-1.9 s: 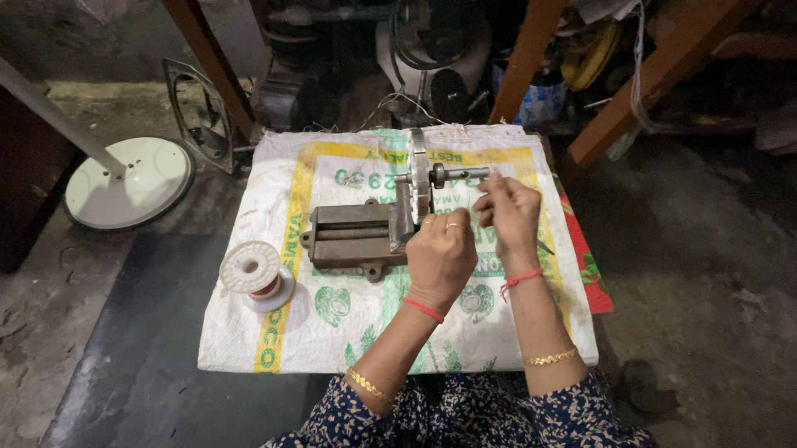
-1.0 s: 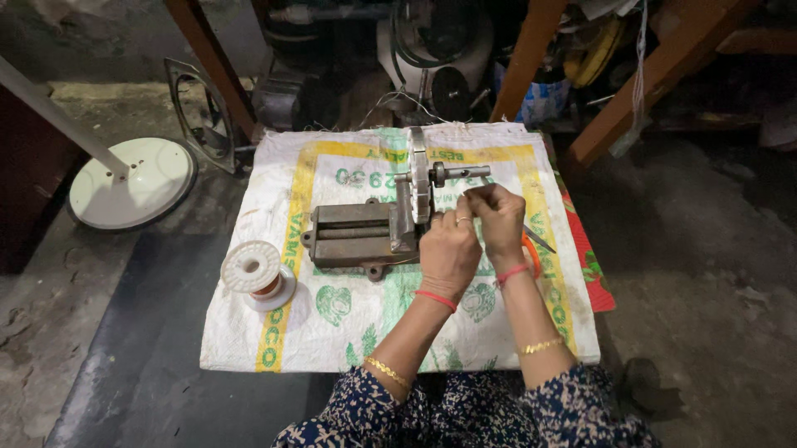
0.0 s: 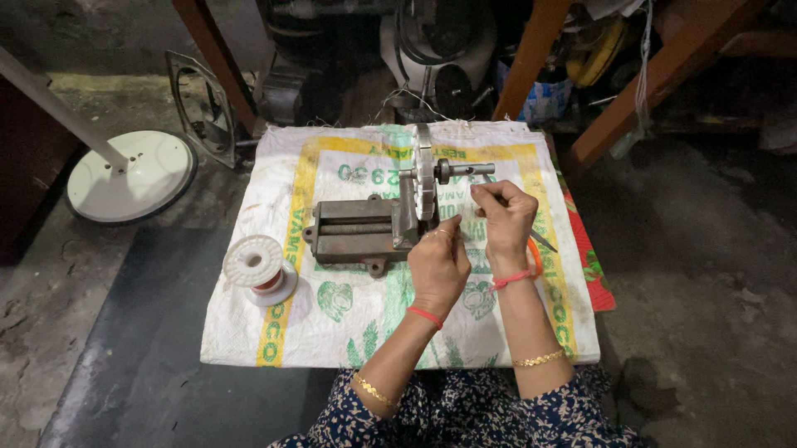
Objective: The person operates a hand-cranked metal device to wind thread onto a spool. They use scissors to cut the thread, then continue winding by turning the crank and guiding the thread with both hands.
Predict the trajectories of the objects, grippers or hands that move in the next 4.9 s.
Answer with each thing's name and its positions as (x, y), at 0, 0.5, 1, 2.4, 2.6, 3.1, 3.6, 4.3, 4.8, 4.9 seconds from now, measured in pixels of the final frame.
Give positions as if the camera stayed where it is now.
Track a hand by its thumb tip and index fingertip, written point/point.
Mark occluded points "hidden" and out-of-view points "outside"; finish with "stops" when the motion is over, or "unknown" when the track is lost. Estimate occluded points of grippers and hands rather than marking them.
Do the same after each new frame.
thin copper wire: (466, 203) (460, 203) (452, 209) (440, 208) (443, 210) (446, 211) (440, 182) (411, 163) (415, 174) (421, 187)
left hand: (456, 234)/(459, 218) (454, 238)/(457, 221) (454, 245)/(457, 233) (422, 238)/(425, 230) (423, 245)/(426, 236) (425, 254)/(431, 243) (417, 202)/(416, 203) (387, 155)/(379, 160) (379, 177)/(374, 186) (380, 188)/(378, 197)
right hand: (473, 188)/(476, 189) (471, 186)/(464, 186) (455, 191)/(466, 188) (461, 195)/(459, 195) (465, 192)/(463, 192) (468, 183)/(473, 183) (458, 188)/(461, 170) (438, 169)/(440, 167) (456, 181)/(458, 176) (459, 192)/(460, 188)

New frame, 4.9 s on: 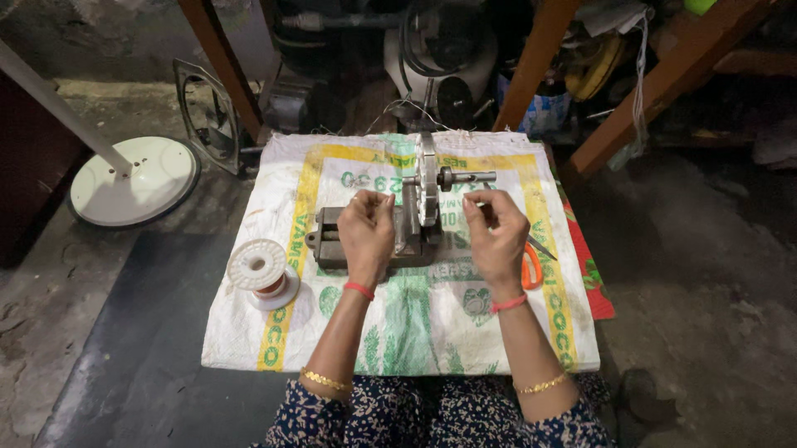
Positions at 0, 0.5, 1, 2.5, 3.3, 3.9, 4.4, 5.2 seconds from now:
thin copper wire: (428, 197) (410, 227) (411, 243) (410, 233) (422, 187) (416, 197) (417, 232) (410, 244)
left hand: (388, 197)/(386, 205) (407, 229)/(403, 234) (411, 245)/(405, 248) (415, 211)/(416, 212) (400, 190)/(400, 192) (390, 205)/(389, 208) (409, 236)/(409, 240) (402, 250)/(399, 253)
right hand: (465, 202)/(466, 198) (427, 241)/(415, 219) (426, 249)/(413, 228) (412, 266)/(401, 255) (450, 189)/(451, 182) (456, 199)/(455, 187) (431, 245)/(427, 229) (428, 249)/(415, 236)

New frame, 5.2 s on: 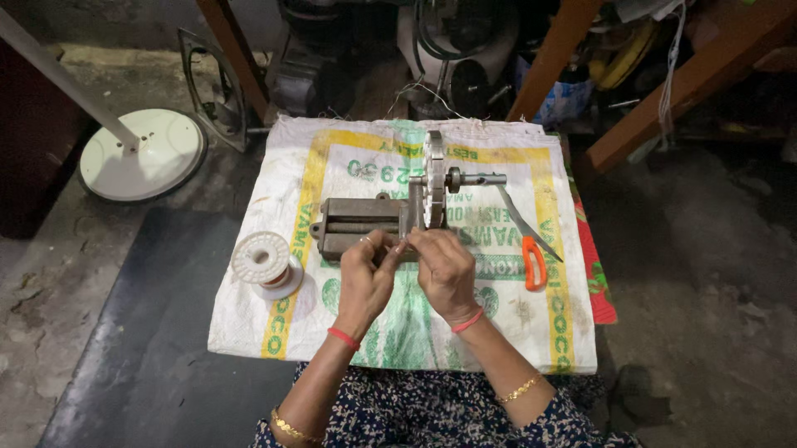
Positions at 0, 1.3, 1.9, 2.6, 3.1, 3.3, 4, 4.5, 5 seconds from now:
thin copper wire: (407, 241) (416, 217) (429, 209) (432, 205) (429, 213) (426, 214) (438, 185) (427, 149) (422, 164)
left hand: (400, 247)/(397, 249) (400, 223)/(415, 206) (408, 214)/(418, 201) (408, 213)/(418, 199) (407, 214)/(416, 197) (408, 214)/(415, 202) (426, 186)/(425, 185) (402, 138)/(402, 142) (392, 161)/(391, 165)
right hand: (426, 247)/(413, 234) (423, 233)/(425, 231) (451, 209)/(452, 207) (455, 202)/(456, 201) (445, 221)/(444, 217) (438, 222)/(437, 216) (449, 182)/(454, 162) (448, 162)/(451, 162) (455, 174)/(453, 165)

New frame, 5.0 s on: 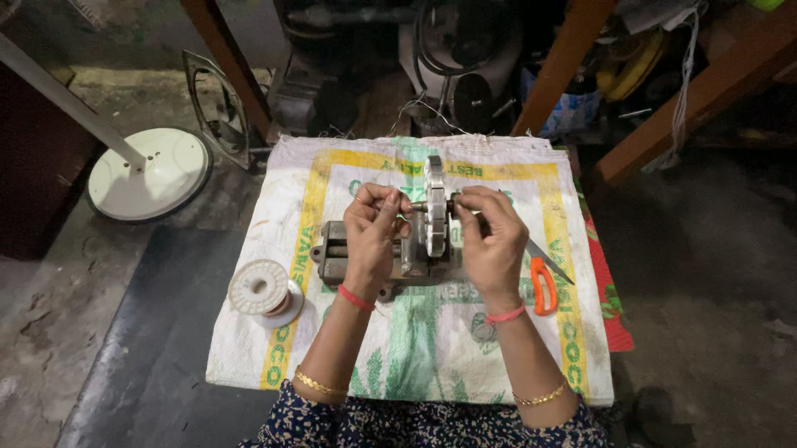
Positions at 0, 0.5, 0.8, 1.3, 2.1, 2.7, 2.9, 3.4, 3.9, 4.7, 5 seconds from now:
thin copper wire: (427, 197) (429, 223) (434, 216) (452, 215) (445, 201) (440, 213) (441, 212) (456, 202) (443, 201) (435, 186) (428, 194)
left hand: (395, 193)/(395, 197) (415, 228)/(418, 223) (419, 223)/(417, 220) (419, 218)/(419, 211) (416, 206)/(417, 212) (408, 219)/(406, 229) (409, 220)/(405, 229) (432, 210)/(422, 215) (422, 204)/(420, 211) (411, 179)/(406, 187) (398, 192)/(395, 200)
right hand: (462, 207)/(459, 198) (442, 229)/(451, 201) (443, 213)/(444, 209) (477, 206)/(473, 208) (465, 198)/(465, 202) (470, 207)/(472, 214) (472, 209)/(475, 217) (472, 202)/(475, 207) (466, 202)/(471, 207) (458, 193)/(462, 197) (456, 195)/(460, 197)

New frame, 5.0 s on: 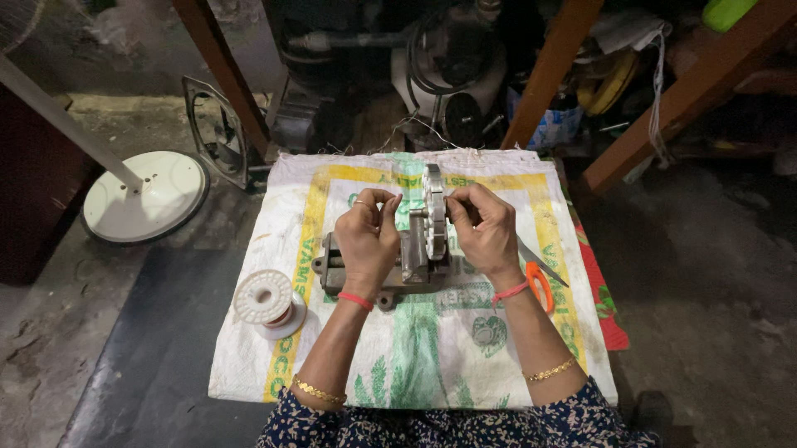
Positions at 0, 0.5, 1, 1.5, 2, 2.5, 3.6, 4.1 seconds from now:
thin copper wire: (423, 198) (413, 206) (416, 223) (423, 227) (436, 204) (438, 208) (420, 249) (426, 232)
left hand: (396, 197)/(393, 204) (372, 215)/(368, 223) (382, 239)/(379, 248) (404, 239)/(400, 233) (422, 206)/(423, 203) (428, 209)/(428, 206) (410, 268)/(420, 261) (417, 232)/(415, 229)
right hand: (449, 199)/(453, 200) (456, 200)/(454, 194) (453, 214)/(451, 198) (451, 214)/(447, 201) (451, 211)/(446, 198) (455, 208)/(450, 201) (438, 267)/(429, 247) (435, 236)/(435, 233)

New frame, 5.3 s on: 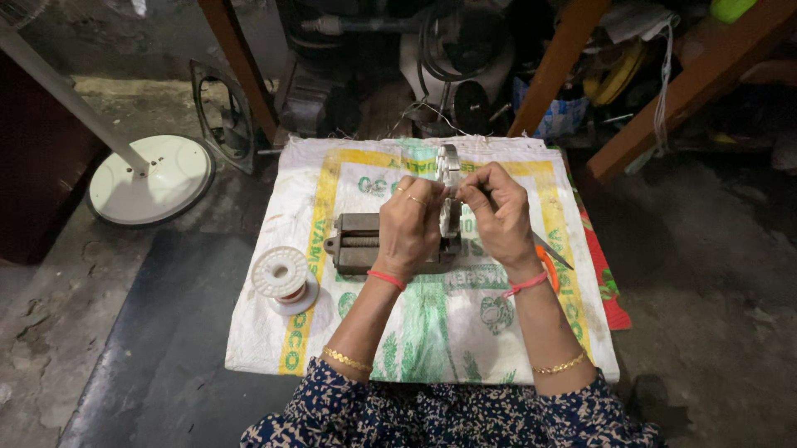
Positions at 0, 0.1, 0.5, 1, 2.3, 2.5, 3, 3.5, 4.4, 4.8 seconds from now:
thin copper wire: (453, 197) (455, 195) (456, 188) (462, 170) (439, 202) (440, 206) (443, 212) (447, 210) (434, 224) (452, 203)
left hand: (444, 191)/(440, 194) (442, 192)/(438, 194) (433, 199)/(438, 194) (445, 169)/(425, 183) (422, 208)/(409, 224) (423, 212)/(412, 229) (428, 215)/(417, 233) (433, 213)/(422, 231) (426, 228)/(419, 230) (438, 203)/(431, 205)
right hand: (463, 188)/(466, 190) (468, 187)/(472, 191) (471, 183)/(476, 187) (473, 169)/(481, 175) (470, 191)/(469, 181) (470, 194)/(471, 185) (480, 212)/(474, 194) (482, 217)/(472, 196) (440, 235)/(440, 230) (462, 209)/(463, 211)

